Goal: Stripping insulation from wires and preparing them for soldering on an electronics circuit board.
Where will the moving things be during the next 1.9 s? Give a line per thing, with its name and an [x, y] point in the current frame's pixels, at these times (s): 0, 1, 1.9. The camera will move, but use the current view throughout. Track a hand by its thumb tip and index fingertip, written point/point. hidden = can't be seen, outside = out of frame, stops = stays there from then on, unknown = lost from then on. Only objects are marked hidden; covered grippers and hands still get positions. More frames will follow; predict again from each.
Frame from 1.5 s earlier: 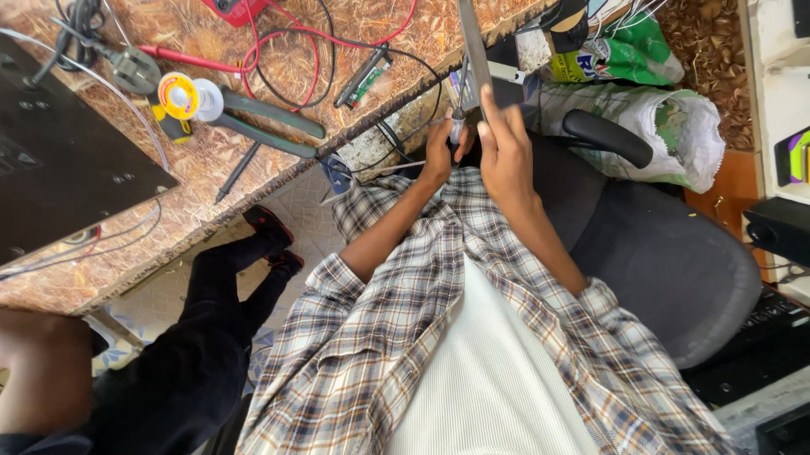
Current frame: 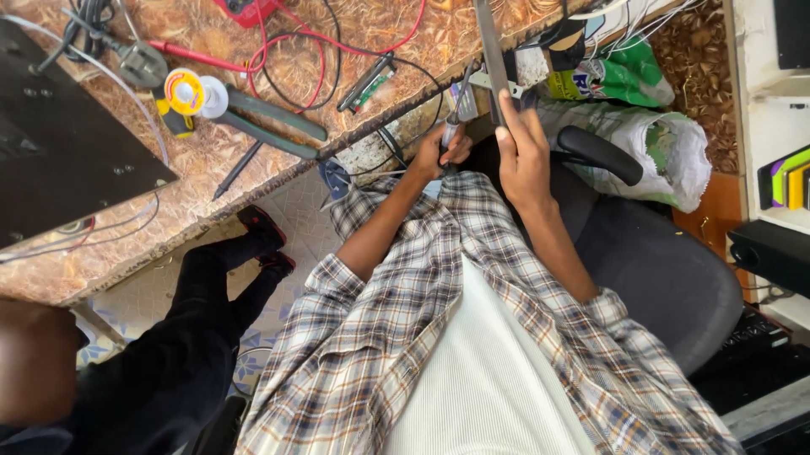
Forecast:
long flat metal file: [491, 53] [482, 27] outside
soldering iron with grey-blue handle: [452, 123] [449, 131] [248, 217]
left hand: [452, 120]/[454, 151] [453, 128]/[450, 153] [218, 226]/[288, 248]
right hand: [501, 129]/[507, 93] [492, 95]/[494, 56] [445, 66]/[456, 21]

